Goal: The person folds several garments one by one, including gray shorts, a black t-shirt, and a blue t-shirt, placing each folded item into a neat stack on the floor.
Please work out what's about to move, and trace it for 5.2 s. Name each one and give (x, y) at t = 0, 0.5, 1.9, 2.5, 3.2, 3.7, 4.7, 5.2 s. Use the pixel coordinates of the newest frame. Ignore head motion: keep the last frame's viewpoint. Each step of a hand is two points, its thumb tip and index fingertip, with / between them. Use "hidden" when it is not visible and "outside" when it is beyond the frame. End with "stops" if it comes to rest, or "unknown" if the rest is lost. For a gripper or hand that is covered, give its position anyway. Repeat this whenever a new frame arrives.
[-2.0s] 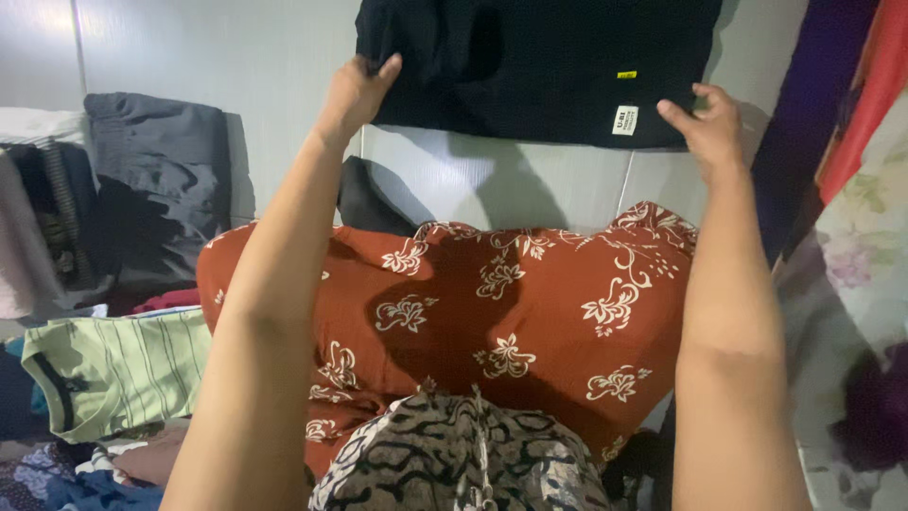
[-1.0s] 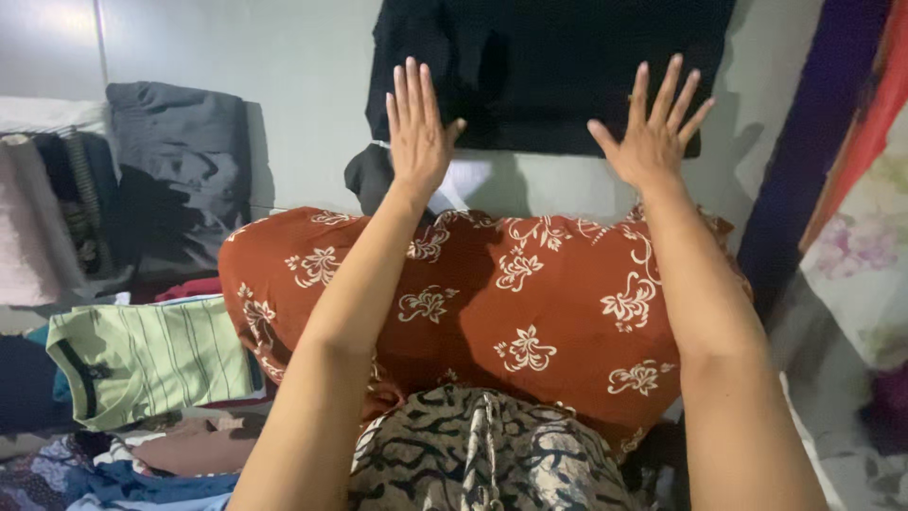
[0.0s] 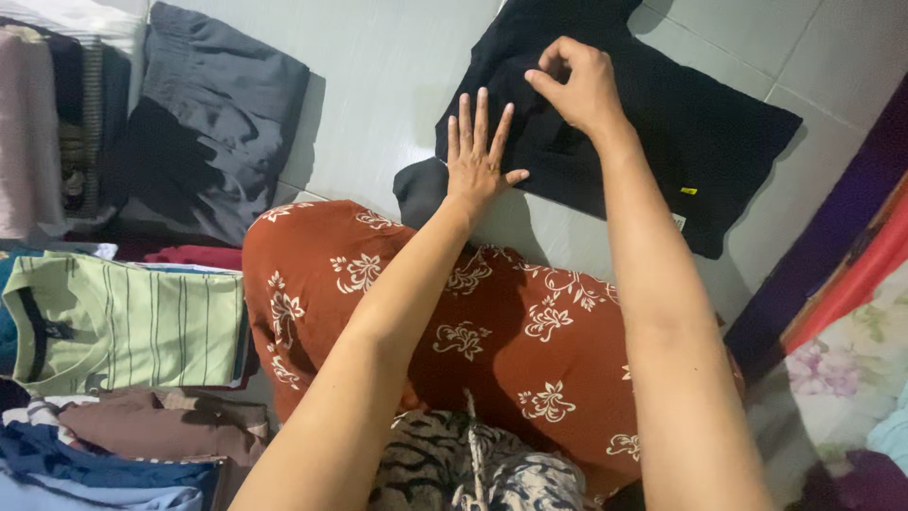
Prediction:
black t-shirt with yellow basketball print: (617, 121) (596, 124) (612, 141) (613, 152) (607, 142) (607, 148) (545, 154) (560, 157)
left hand: (530, 176)/(510, 103) (531, 175)/(511, 102) (521, 125)/(513, 64) (464, 63)/(489, 107) (470, 108)/(457, 96) (476, 97)/(471, 84) (466, 42)/outside (423, 79)/(441, 66)
right hand: (531, 74)/(547, 70) (540, 82)/(552, 73) (517, 137)/(554, 92) (530, 145)/(540, 128) (484, 190)/(505, 140) (502, 189)/(512, 148) (689, 167)/(691, 154) (668, 210)/(671, 199)

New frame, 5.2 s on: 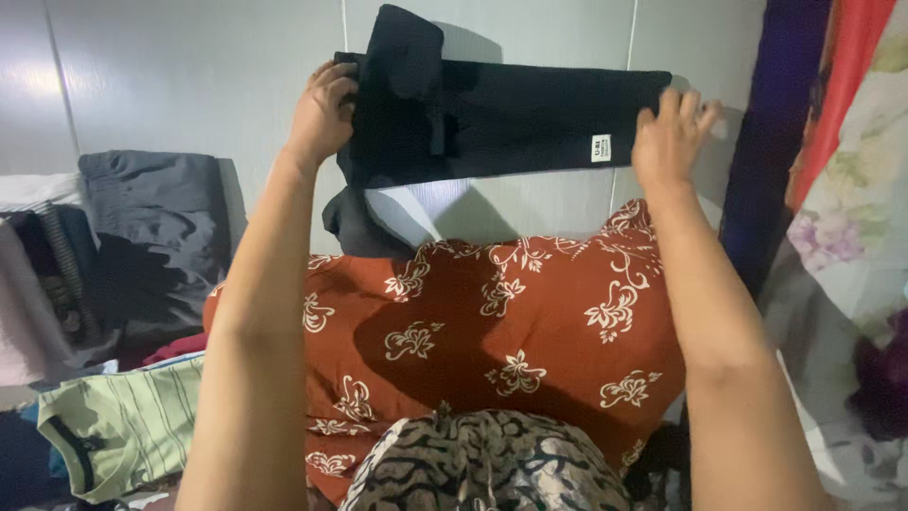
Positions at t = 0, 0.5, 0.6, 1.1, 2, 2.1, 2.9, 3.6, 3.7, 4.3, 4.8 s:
black t-shirt with yellow basketball print: (504, 121) (500, 121) (500, 119) (498, 121) (499, 108) (498, 109) (485, 121) (448, 123) (449, 120) (451, 130) (435, 118)
left hand: (346, 108)/(356, 89) (363, 118)/(361, 92) (361, 116)/(360, 92) (354, 98)/(372, 96) (402, 181)/(383, 82) (396, 192)/(381, 82) (447, 138)/(421, 77) (517, 116)/(475, 67) (518, 122)/(478, 72) (499, 155)/(475, 102) (502, 182)/(504, 170)
right hand: (642, 123)/(640, 112) (558, 105)/(581, 73) (513, 76)/(524, 54) (399, 105)/(410, 98) (444, 161)/(418, 137) (445, 167)/(420, 144) (556, 97)/(595, 59) (584, 129)/(626, 124) (586, 134)/(614, 130) (544, 114)/(564, 72) (369, 134)/(376, 85)

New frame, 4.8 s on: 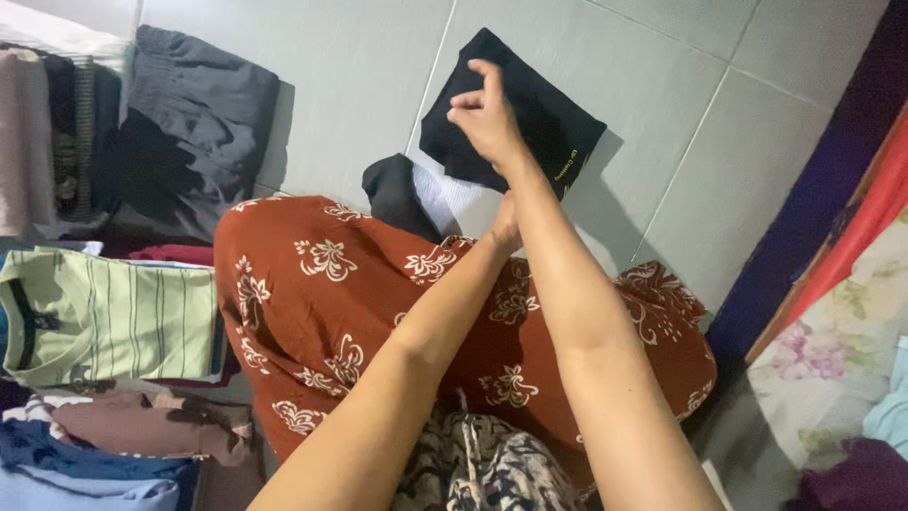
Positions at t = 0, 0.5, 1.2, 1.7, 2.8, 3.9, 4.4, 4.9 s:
black t-shirt with yellow basketball print: (514, 116) (503, 103) (517, 97) (515, 103) (522, 98) (122, 265) (133, 267) (158, 248)
left hand: (546, 200)/(549, 189) (525, 163)/(530, 179) (533, 116)/(530, 58) (528, 112)/(512, 48) (522, 126)/(497, 108) (14, 281)/(67, 243) outside (81, 195)/(40, 198)
right hand: (454, 108)/(477, 64) (538, 129)/(569, 96) (516, 131)/(566, 94) (523, 124)/(566, 89) (577, 126)/(581, 126) (216, 254)/(213, 256) (237, 239)/(234, 242) (221, 171)/(208, 169)

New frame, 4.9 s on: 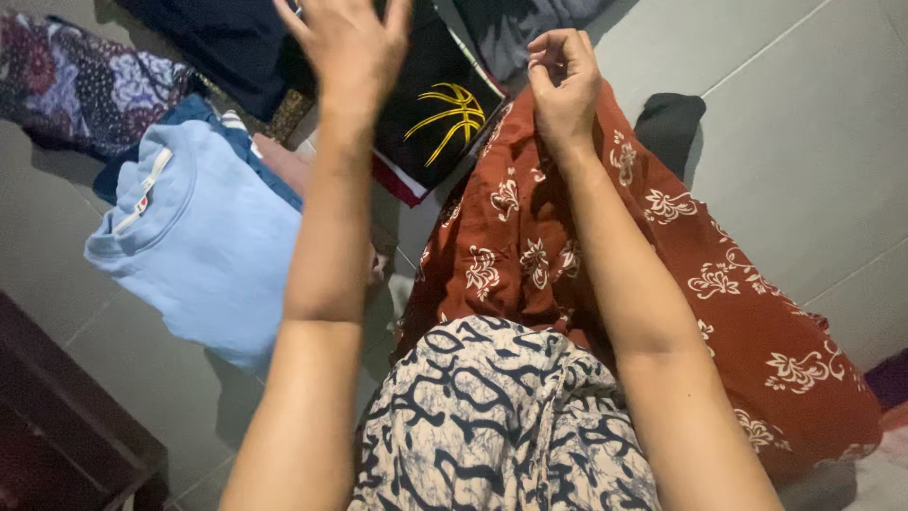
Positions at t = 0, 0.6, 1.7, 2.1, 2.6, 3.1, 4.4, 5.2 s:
black t-shirt with yellow basketball print: (418, 92) (414, 88) (415, 106) (412, 109) (413, 111) (417, 115) (525, 143) (525, 143)
left hand: (411, 4)/outside (451, 35)/outside (400, 103)/(356, 91) (412, 137)/(390, 150) (307, 128)/(337, 91) (365, 93)/(357, 80) outside outside
right hand: (532, 67)/(528, 58) (499, 109)/(514, 106) (499, 109)/(528, 88) (496, 99)/(504, 87) (497, 85)/(479, 44) (506, 97)/(506, 76) outside outside

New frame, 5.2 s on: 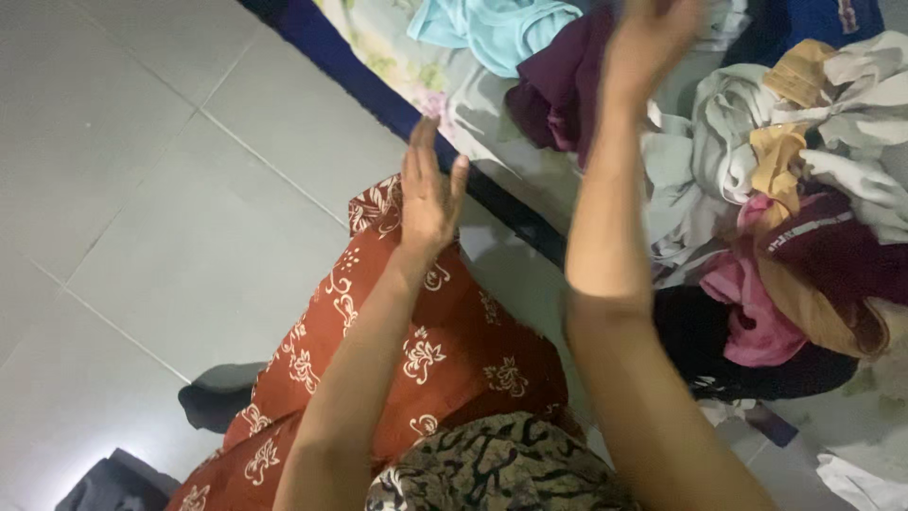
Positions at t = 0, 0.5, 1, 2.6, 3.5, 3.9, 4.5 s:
royal blue t-shirt: (812, 26) (797, 10) (260, 19) (159, 302) (265, 253) (213, 274) (184, 295)
left hand: (464, 156)/(432, 120) (469, 168)/(447, 131) (326, 155)/(232, 133) (76, 338)/(0, 319) (323, 335)/(316, 316) (219, 294)/(219, 291) (240, 275)/(213, 241)
right hand: outside outside outside (172, 177)/(173, 177) (359, 269)/(351, 272) (276, 266)/(266, 233) (200, 241)/(194, 226)

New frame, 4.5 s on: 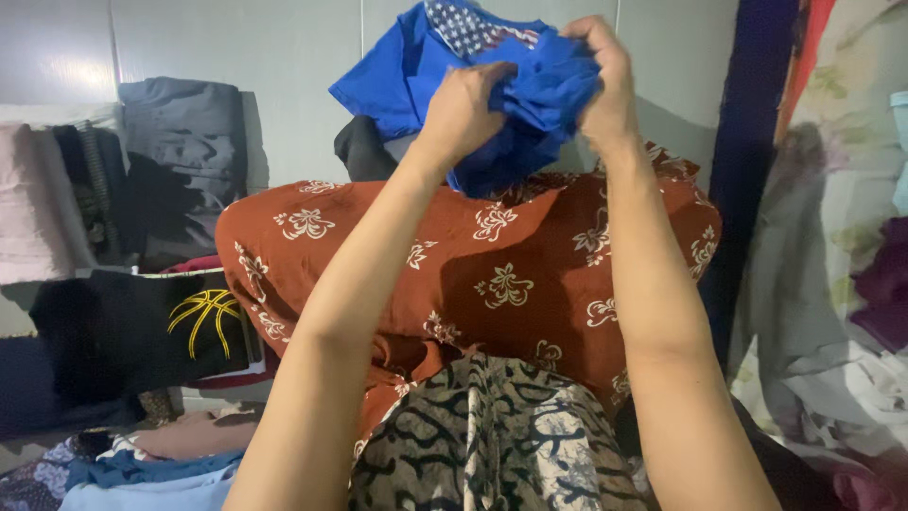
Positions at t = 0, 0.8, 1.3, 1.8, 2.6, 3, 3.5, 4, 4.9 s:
royal blue t-shirt: (490, 97) (548, 43) (546, 68) (594, 121) (602, 123) (576, 47) (450, 93) outside outside
left hand: (497, 113)/(514, 64) (472, 28)/outside (553, 114)/(557, 45) (574, 206)/(551, 173) (527, 130)/(542, 113) (543, 47)/(554, 18) outside outside (518, 104)/outside
right hand: (540, 62)/(554, 46) outside (525, 97)/(520, 74) (595, 115)/(592, 88) (614, 88)/(600, 40) (674, 101)/(646, 50) (636, 5)/outside outside outside

